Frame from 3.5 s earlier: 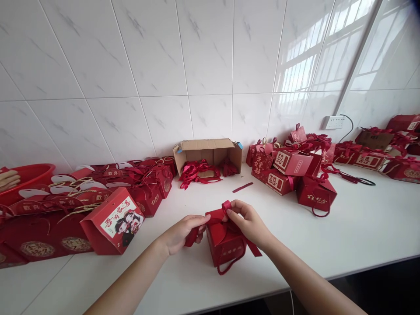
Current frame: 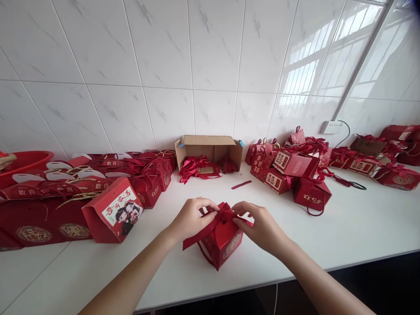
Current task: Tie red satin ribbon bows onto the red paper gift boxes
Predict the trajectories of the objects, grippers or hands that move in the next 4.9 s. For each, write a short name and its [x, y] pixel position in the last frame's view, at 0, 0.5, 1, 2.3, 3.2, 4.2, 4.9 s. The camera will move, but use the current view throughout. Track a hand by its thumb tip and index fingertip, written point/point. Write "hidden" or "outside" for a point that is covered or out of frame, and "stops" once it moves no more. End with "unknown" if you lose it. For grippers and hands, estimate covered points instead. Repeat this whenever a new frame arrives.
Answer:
red satin ribbon: [223, 214] [221, 215] [214, 223] [221, 219] [225, 217] stops
left hand: [217, 212]/[222, 213] [216, 213]/[223, 214] [212, 206]/[218, 200] [218, 210]/[208, 215] [225, 214]/[212, 218] [224, 214]/[212, 217] [224, 216]/[216, 218]
right hand: [238, 220]/[231, 217] [227, 210]/[223, 202] [228, 221]/[209, 225] [231, 214]/[217, 226] [232, 205]/[240, 206] [232, 205]/[233, 214] [234, 203]/[230, 201]

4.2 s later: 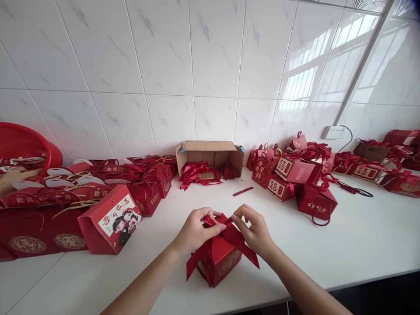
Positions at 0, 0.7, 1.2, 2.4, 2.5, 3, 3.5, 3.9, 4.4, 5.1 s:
red satin ribbon: [226, 227] [226, 228] [225, 226] [226, 229] [227, 230] [224, 231] [221, 233] [212, 229] [208, 231] [210, 236]
left hand: [225, 224]/[213, 227] [225, 227]/[217, 229] [226, 229]/[219, 230] [224, 227]/[216, 235] [223, 226]/[215, 234] [222, 228]/[210, 233] [217, 231]/[206, 232] [213, 226]/[214, 230] [209, 221]/[211, 225] [206, 226]/[202, 230]
right hand: [234, 214]/[235, 224] [236, 212]/[231, 210] [234, 223]/[225, 214] [235, 222]/[231, 219] [236, 221]/[239, 224] [237, 222]/[239, 228] [235, 223]/[232, 225] [219, 230]/[216, 220] [209, 237]/[210, 235] [218, 237]/[220, 237]

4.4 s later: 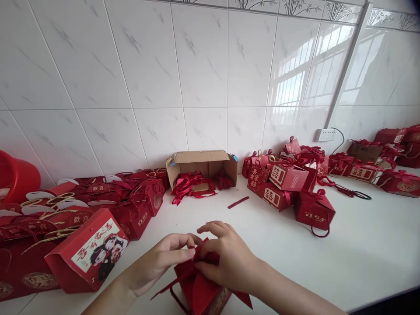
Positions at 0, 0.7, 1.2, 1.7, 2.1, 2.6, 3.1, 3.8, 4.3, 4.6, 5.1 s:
red hexagonal gift box with cord handle: [205, 285] [213, 291] [254, 235] [348, 197] [281, 227] stops
red satin ribbon: [198, 257] [202, 262] [259, 208] [349, 179] [284, 211] stops
small gold fastener: hidden hidden hidden hidden hidden hidden [191, 219] [186, 244] stops
left hand: [195, 250]/[199, 254] [195, 254]/[190, 260] [197, 239]/[202, 221] [190, 244]/[194, 233] [189, 245]/[187, 243] [189, 252]/[190, 243] [188, 239]/[188, 238] [186, 241]/[184, 245] [184, 244]/[181, 242] [183, 244]/[182, 244] [185, 244]/[184, 246]
right hand: [198, 268]/[199, 265] [208, 268]/[210, 267] [260, 212]/[263, 218] [339, 161]/[359, 165] [257, 166]/[255, 165] [235, 189]/[235, 189] [194, 217]/[194, 219] [189, 245]/[188, 242] [190, 247]/[188, 245] stops

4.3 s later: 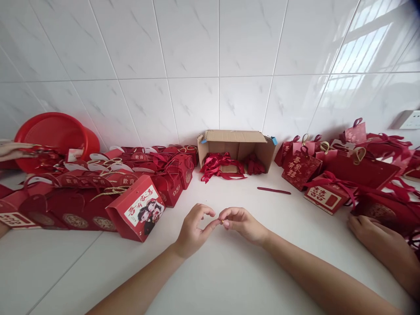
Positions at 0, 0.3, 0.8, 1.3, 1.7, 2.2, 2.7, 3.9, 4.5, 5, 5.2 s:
red gift box with cartoon couple: [137, 209] [137, 209] [137, 209] [137, 209] [137, 209] [137, 209] [137, 209] [142, 210] [217, 191] stops
dark red handle strap: [274, 190] [274, 190] [274, 190] [274, 190] [274, 190] [274, 190] [274, 190] [274, 190] [278, 193] [265, 190] [263, 178]
small gold fastener: [221, 221] [220, 220] [221, 221] [222, 219] [223, 220] [223, 222] [219, 220] hidden hidden hidden [251, 158]
left hand: [217, 219]/[215, 217] [216, 219]/[216, 220] [218, 220]/[217, 221] [218, 220]/[218, 222] [215, 226]/[222, 224] [217, 227]/[222, 224] [215, 222]/[218, 222] [133, 202]/[107, 186] [202, 171]/[186, 153] [201, 148]/[199, 142] [224, 152]/[225, 135]
right hand: [224, 224]/[221, 222] [222, 222]/[220, 221] [222, 223]/[222, 223] [224, 220]/[222, 220] [225, 220]/[222, 222] [225, 220]/[222, 223] [222, 223]/[222, 224] [244, 199]/[242, 199] [267, 188]/[266, 193] [253, 174]/[253, 178] [253, 162]/[250, 165]

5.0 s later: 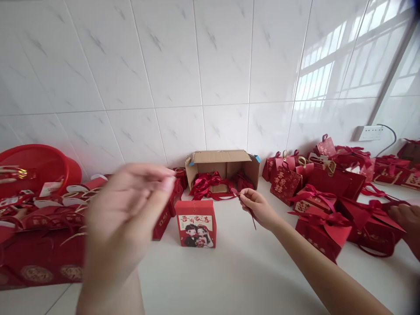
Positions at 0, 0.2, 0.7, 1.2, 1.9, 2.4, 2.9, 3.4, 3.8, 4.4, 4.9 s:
red gift box with cartoon couple: [196, 224] [196, 224] [196, 224] [196, 224] [196, 224] [196, 224] [196, 224] [201, 213] [223, 208] [223, 210] [214, 213]
dark red handle strap: [251, 214] [238, 214] [221, 220] [223, 214] [227, 225] [235, 225] [228, 217] [217, 205] [222, 215] [225, 215] [217, 216]
small gold fastener: hidden [231, 186] [240, 185] [237, 202] [239, 203] [238, 194] hidden hidden hidden hidden hidden
left hand: [181, 184]/[179, 178] [203, 185]/[205, 168] [213, 185]/[208, 177] [225, 199]/[223, 198] [228, 203]/[231, 203] [232, 203]/[236, 195] [189, 197]/[190, 183] [202, 199]/[198, 182] [217, 184]/[212, 181] [218, 183]/[209, 183] [220, 186]/[210, 188]
right hand: [240, 195]/[241, 199] [232, 191]/[231, 192] [242, 190]/[241, 189] [239, 205]/[239, 207] [242, 207]/[240, 207] [240, 199]/[243, 194] [240, 195]/[242, 193] [228, 198]/[229, 197] [234, 197]/[234, 197] [240, 192]/[240, 192] [232, 198]/[232, 197]

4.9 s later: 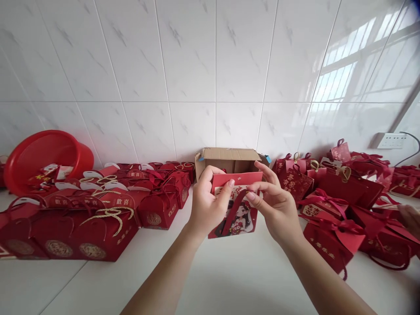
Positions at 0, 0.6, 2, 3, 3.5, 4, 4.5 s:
red gift box with cartoon couple: [236, 206] [239, 209] [247, 207] [262, 196] [263, 190] [237, 208] [252, 202]
dark red handle strap: [235, 210] [239, 213] [244, 208] [232, 200] [225, 193] [215, 237] [226, 233]
left hand: [237, 182]/[226, 183] [241, 187]/[234, 189] [255, 200]/[242, 189] [206, 190]/[204, 198] [204, 192]/[205, 194] [222, 198]/[224, 194] [225, 210]/[253, 216]
right hand: [248, 194]/[248, 193] [248, 195]/[247, 193] [252, 188]/[260, 181] [260, 194]/[275, 193] [266, 207]/[289, 205] [243, 232]/[249, 235] [255, 226]/[265, 228]

